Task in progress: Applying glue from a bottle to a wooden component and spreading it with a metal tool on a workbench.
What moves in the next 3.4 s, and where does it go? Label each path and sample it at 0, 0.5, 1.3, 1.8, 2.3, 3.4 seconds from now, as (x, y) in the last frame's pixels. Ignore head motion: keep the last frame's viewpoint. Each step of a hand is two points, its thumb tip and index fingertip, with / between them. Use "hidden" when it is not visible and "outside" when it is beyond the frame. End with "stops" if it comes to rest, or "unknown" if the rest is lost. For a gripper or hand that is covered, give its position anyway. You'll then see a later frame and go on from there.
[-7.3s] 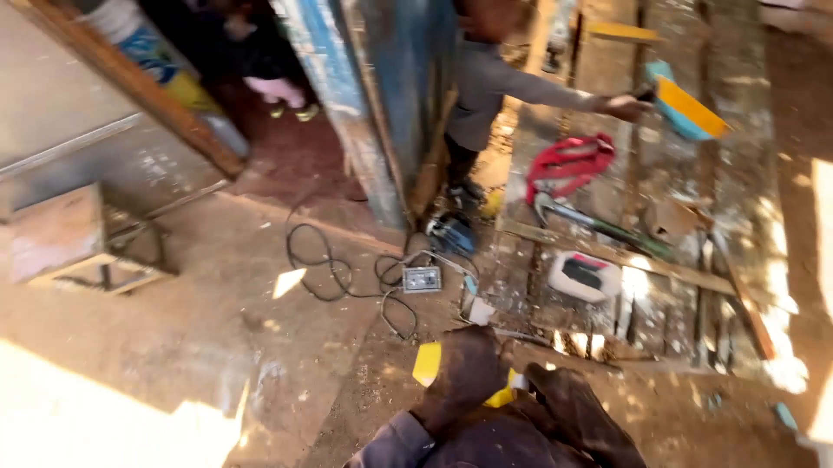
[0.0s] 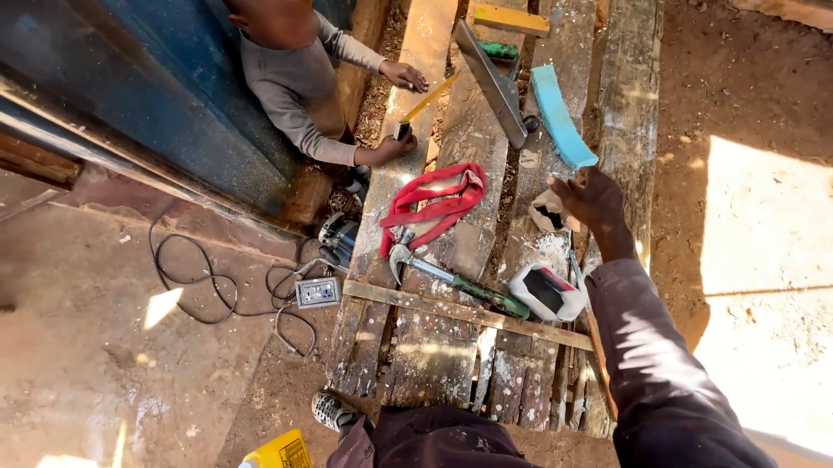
yellow glue bottle with white cap: hidden hidden (246, 411) (235, 444) (213, 395) (363, 265)
crumpled brown rag: (551, 211) (546, 207) (533, 195) (480, 210) (474, 224) (474, 224)
right hand: (546, 184)/(577, 175) (538, 219)/(545, 206) (552, 192)/(543, 179) (472, 230)/(490, 234) (371, 317)/(376, 307) (355, 288)/(387, 260)

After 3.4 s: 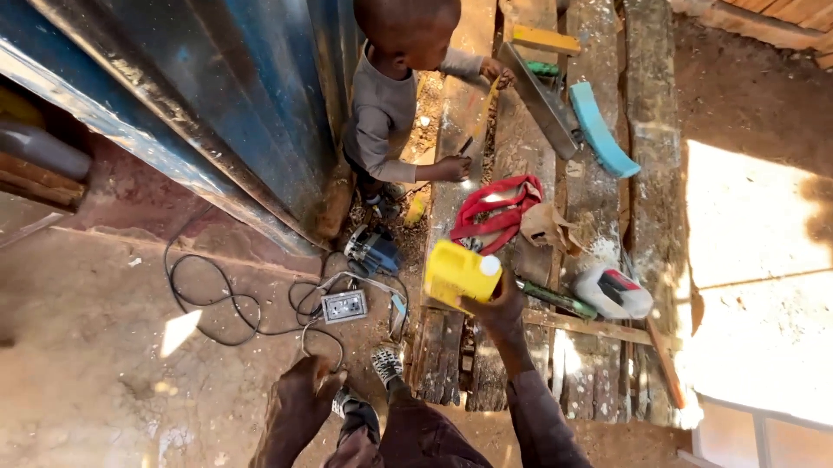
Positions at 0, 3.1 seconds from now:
left hand: (343, 376)/(331, 372) outside
right hand: (458, 298)/(482, 270) outside

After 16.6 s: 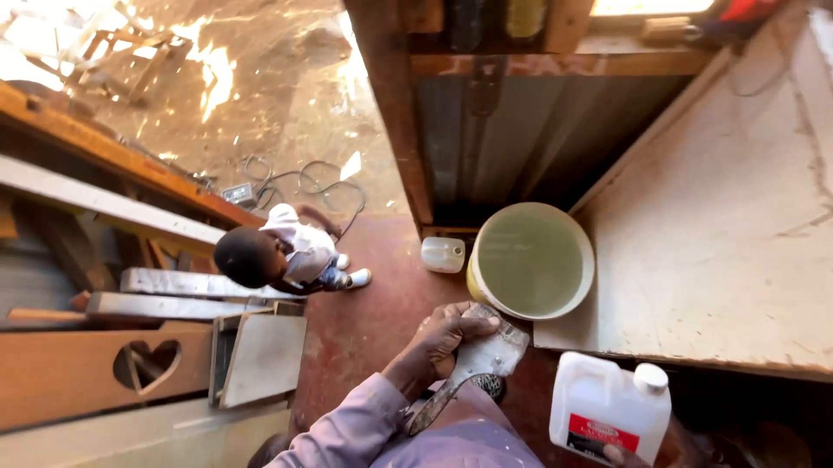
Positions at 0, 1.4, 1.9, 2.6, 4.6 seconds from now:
white lacquer bottle with red label: (609, 411) (293, 120) (254, 48) (206, 12) hidden
metal scraper: (482, 359) (241, 159) (204, 89) (129, 7) hidden
left hand: (498, 326)/(491, 319) (227, 140)/(231, 147) (198, 68)/(202, 77) outside unknown
right hand: (605, 452)/(633, 394) (296, 128)/(302, 101) (250, 50)/(266, 34) (205, 10)/(213, 12) unknown

